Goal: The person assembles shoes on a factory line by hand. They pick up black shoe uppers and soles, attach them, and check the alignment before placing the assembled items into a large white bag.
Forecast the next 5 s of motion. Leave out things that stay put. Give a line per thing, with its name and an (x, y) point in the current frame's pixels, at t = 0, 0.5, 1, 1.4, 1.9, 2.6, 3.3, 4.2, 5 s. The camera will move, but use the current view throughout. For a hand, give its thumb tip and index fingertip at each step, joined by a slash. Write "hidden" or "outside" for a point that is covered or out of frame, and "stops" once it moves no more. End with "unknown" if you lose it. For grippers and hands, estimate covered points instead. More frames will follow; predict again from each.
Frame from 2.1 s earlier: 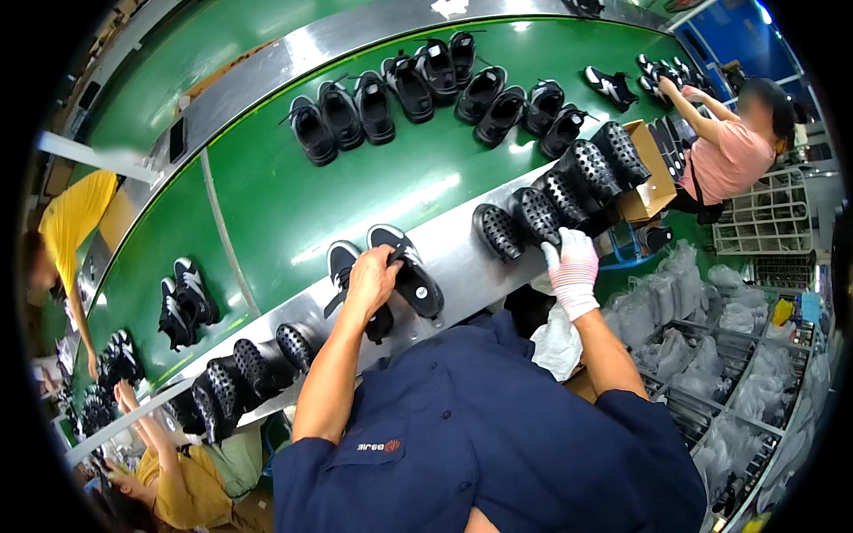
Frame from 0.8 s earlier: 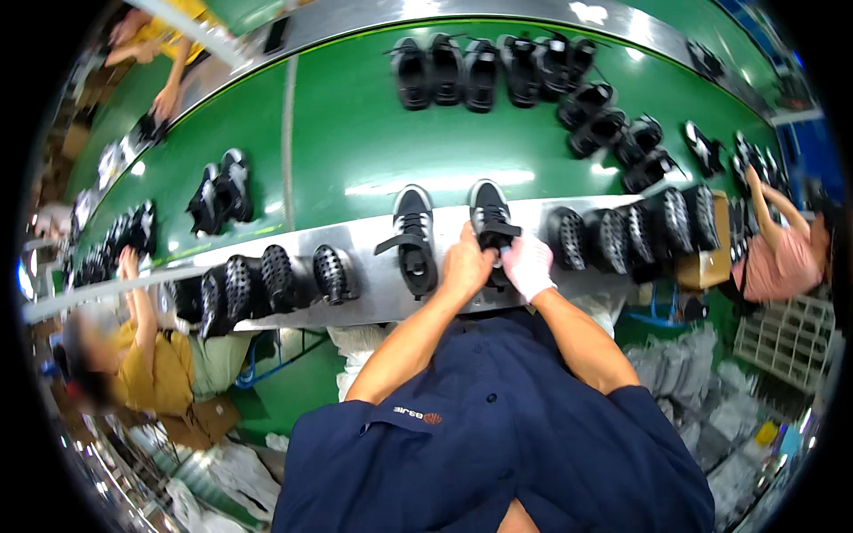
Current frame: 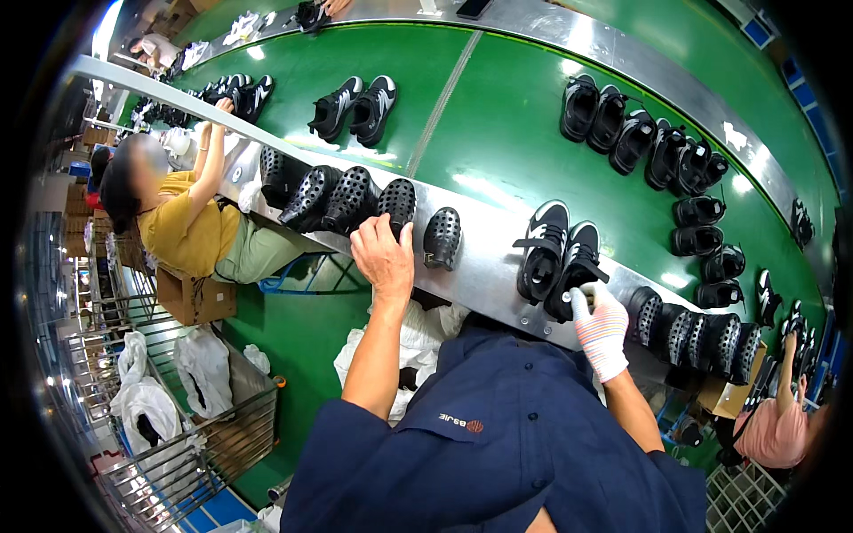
black and grey sneaker: (542, 251) (542, 251) (551, 239) (554, 238) (546, 244) (546, 238) (527, 230) (381, 98) (381, 98)
black and grey sneaker: (576, 269) (586, 269) (586, 269) (586, 269) (586, 269) (586, 269) (565, 244) (435, 100) (435, 100)
black and grey sneaker: (578, 108) (578, 108) (578, 108) (578, 108) (578, 108) (578, 108) (578, 108) (557, 92) (516, 243)
black and grey sneaker: (606, 119) (606, 119) (606, 119) (606, 119) (606, 119) (606, 119) (606, 119) (584, 110) (557, 256)
black and grey sneaker: (633, 141) (633, 141) (633, 141) (633, 141) (633, 141) (633, 141) (633, 141) (609, 136) (600, 117)
black perforated shoe insert: (396, 207) (535, 303) (548, 312) (549, 300) hidden hidden hidden hidden hidden
left hand: (409, 225)/(385, 212) (529, 279)/(516, 257) (547, 277)/(546, 261) (544, 266)/(547, 257) (548, 265)/(543, 260) (531, 260)/(533, 239) (546, 299)/(545, 277) (576, 142)/(577, 123) (523, 317)/(535, 285)
right hand: (574, 293)/(582, 292) (531, 318)/(524, 309) (545, 325)/(564, 329) (557, 316)/(571, 318) (539, 290)/(544, 284) (553, 272)/(557, 272) (564, 274)/(562, 272) (592, 157)/(607, 148) (670, 352)/(683, 355)

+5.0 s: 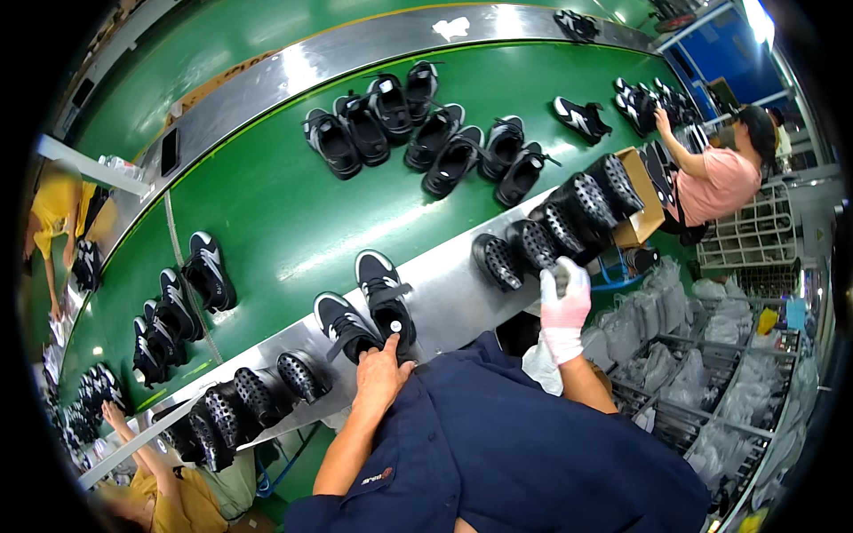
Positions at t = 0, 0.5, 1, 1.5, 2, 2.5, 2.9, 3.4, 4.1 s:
black and grey sneaker: (346, 328) (350, 335) (350, 335) (350, 335) (350, 335) (368, 324) (312, 398) (312, 398) (364, 316)
black and grey sneaker: (385, 300) (396, 304) (390, 294) (400, 281) (409, 276) (412, 281) (411, 296) stops
black perforated shoe insert: (534, 245) (548, 249) (458, 350) hidden hidden hidden hidden hidden hidden
black perforated shoe insert: (259, 396) (259, 396) (259, 396) (259, 396) (259, 396) (259, 396) (259, 390) (372, 350) (418, 336)
left hand: (410, 367)/(393, 337) (420, 354)/(411, 338) (438, 319)/(421, 304) (416, 297)/(414, 290) (418, 299)/(388, 263) (396, 333)/(371, 317) (285, 403)/(261, 415) (403, 388)/(371, 379) (395, 320)/(377, 307)
right hand: (543, 275)/(558, 262) (553, 273)/(570, 258) (460, 368)/(476, 357) (424, 310)/(436, 303) (436, 289)/(441, 282) (433, 294)/(439, 286) (427, 326)/(439, 322) (386, 365)/(378, 363) (437, 351)/(454, 338)

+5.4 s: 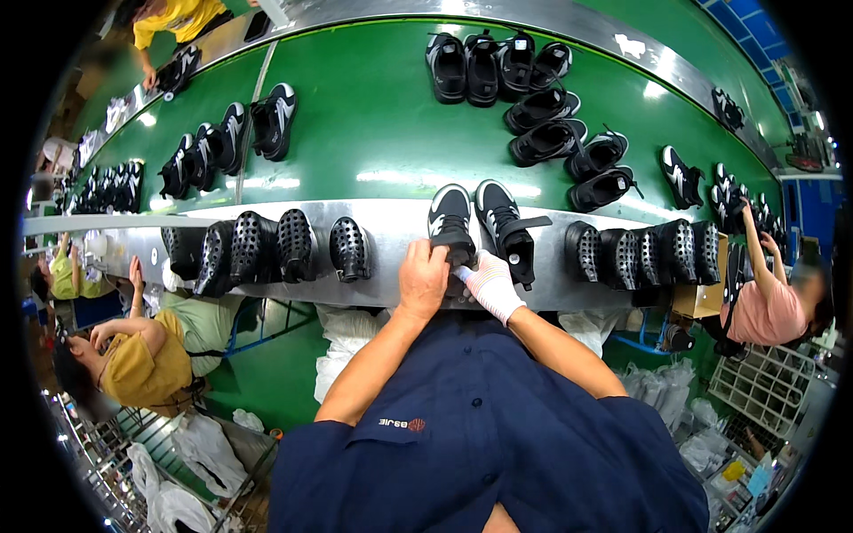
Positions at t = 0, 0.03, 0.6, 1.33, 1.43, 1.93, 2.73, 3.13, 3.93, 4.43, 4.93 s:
black and grey sneaker: (452, 229) (450, 230) (441, 256) (419, 312) (420, 312) (418, 313) (423, 238) (421, 231) (420, 241) stops
left hand: (444, 263)/(444, 249) (443, 264)/(442, 253) (426, 291)/(409, 263) (404, 312)/(411, 270) (403, 311)/(415, 269) (399, 313)/(418, 272) (422, 278)/(400, 265) (422, 267)/(415, 261) (477, 258)/(469, 248) (498, 259)/(485, 259) (482, 250)/(477, 263)
right hand: (454, 268)/(470, 269) (455, 269)/(469, 270) (458, 306)/(463, 299) (456, 302)/(457, 299) (452, 301)/(454, 299) (434, 307)/(439, 300) (439, 269)/(452, 258) (436, 268)/(449, 266) (501, 265)/(495, 247) (488, 273)/(495, 271) (524, 234)/(515, 246)

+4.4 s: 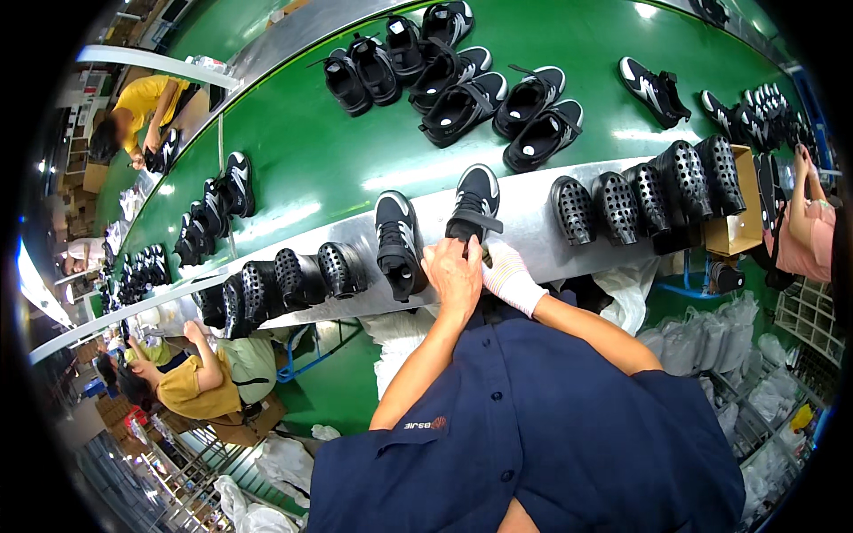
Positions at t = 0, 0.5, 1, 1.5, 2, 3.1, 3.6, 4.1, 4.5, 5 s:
black and grey sneaker: (397, 244) (397, 244) (397, 244) (397, 244) (405, 235) (257, 197) (249, 210) stops
black and grey sneaker: (473, 211) (468, 216) (465, 216) (465, 214) (457, 215) (284, 169) (270, 187) stops
black and grey sneaker: (346, 83) (346, 83) (346, 83) (346, 83) (346, 83) (346, 83) (314, 77) (304, 98) (302, 102) (301, 108)
black and grey sneaker: (375, 71) (375, 71) (375, 71) (375, 71) (375, 71) (375, 71) (342, 70) (328, 84) (328, 89) (329, 93)
black and grey sneaker: (405, 48) (405, 48) (405, 48) (405, 48) (405, 48) (405, 48) (405, 48) (405, 48) (369, 55) outside
black and grey sneaker: (446, 25) (446, 25) (446, 25) (446, 25) (446, 25) (446, 25) (446, 25) (446, 25) (399, 23) outside
black and grey sneaker: (449, 77) (449, 77) (449, 77) (449, 77) (449, 77) (449, 77) (503, 68) (526, 61) stops
black and grey sneaker: (464, 108) (464, 108) (464, 108) (464, 108) (464, 108) (464, 108) (535, 69) (561, 79) stops
left hand: (476, 242)/(465, 245) (459, 237)/(461, 249) (455, 236)/(460, 250) (457, 238)/(461, 247) (432, 291)/(440, 268) (296, 201)/(290, 188) (364, 116)/(354, 102) (341, 133)/(333, 125) (341, 138)/(332, 131) (340, 142)/(332, 136)
right hand: (474, 257)/(484, 252) (489, 210)/(487, 224) (480, 235)/(480, 242) (476, 242)/(483, 248) (474, 242)/(475, 225) (437, 137)/(455, 109) (508, 107)/(522, 105) (425, 86)/(420, 51) (398, 90)/(398, 77) outside

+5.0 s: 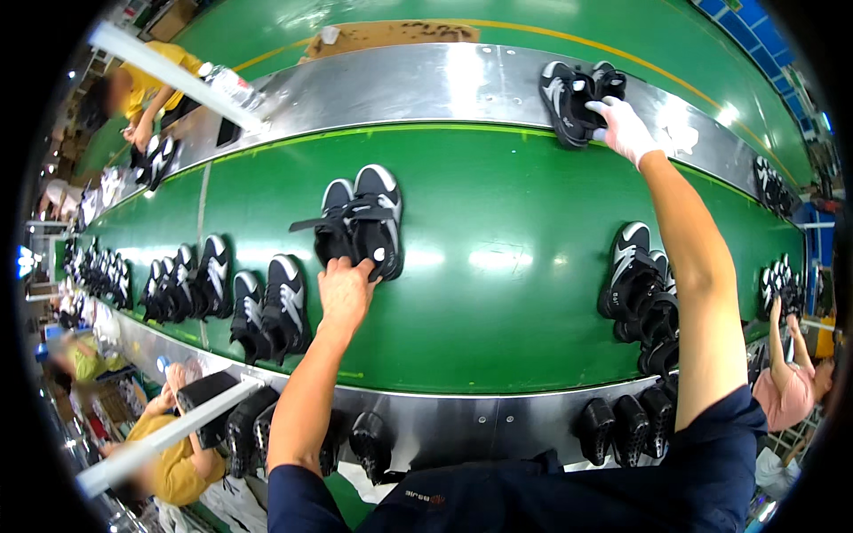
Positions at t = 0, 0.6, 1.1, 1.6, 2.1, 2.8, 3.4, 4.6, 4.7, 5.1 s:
black and grey sneaker: (336, 225) (452, 407) (465, 445) (456, 451) (456, 451) (451, 444) (467, 429) (466, 418) (451, 417) (459, 421)
black and grey sneaker: (378, 221) (494, 402) (510, 435) (499, 436) (515, 406) (519, 390) (505, 438) (515, 426) stops
black and grey sneaker: (606, 88) (589, 92) stops
black perforated shoe insert: (628, 428) (628, 428) (628, 420) (532, 486) hidden hidden hidden hidden hidden hidden
left hand: (375, 282)/(366, 270) (479, 460)/(480, 438) (510, 472)/(508, 464) (531, 477)/(527, 453) (510, 404)/(514, 395) (465, 453)/(445, 439) (331, 455)/(304, 456) (478, 424)/(485, 416) (466, 422)/(474, 413) (464, 425)/(456, 407)
right hand: (594, 133)/(587, 104) (498, 434)/(516, 406) (619, 448)/(641, 442) (533, 508)/(545, 497) (521, 426)/(525, 419) (523, 401)/(534, 396) (484, 469)/(501, 462) (483, 441)/(492, 437) (474, 437)/(479, 429) (470, 436)/(473, 427)

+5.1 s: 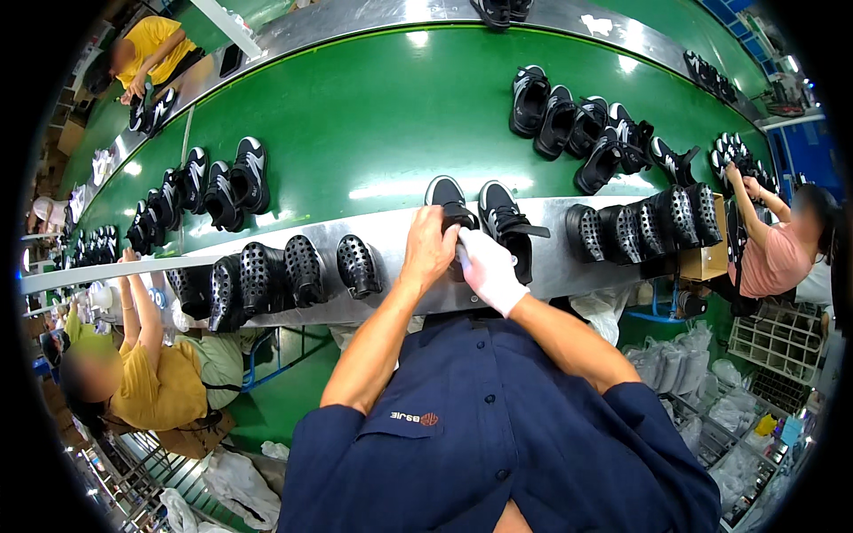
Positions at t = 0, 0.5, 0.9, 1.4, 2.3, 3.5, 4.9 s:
black and grey sneaker: (450, 215) (454, 230) (444, 221) (283, 154) (269, 164) stops
black and grey sneaker: (507, 229) (494, 224) (483, 218) (319, 146) (305, 157) stops
black and grey sneaker: (588, 127) (588, 127) (588, 127) (582, 126) (445, 197) (464, 241) (464, 241)
black and grey sneaker: (600, 161) (600, 161) (600, 161) (602, 148) (487, 204) (502, 218) (501, 239)
black perforated shoe insert: (621, 232) (621, 232) (621, 232) hidden hidden (533, 302) (511, 257)
left hand: (457, 230)/(447, 212) (456, 268)/(435, 250) (492, 276)/(478, 258) (379, 172)/(367, 151) (483, 248)/(471, 234) (528, 312)/(533, 278) (498, 233)/(487, 229)
right hand: (466, 249)/(467, 240) (511, 247)/(519, 240) (506, 248)/(510, 247) (581, 176)/(588, 167) (594, 201)/(601, 194) (536, 319)/(552, 317) (514, 263)/(532, 263)

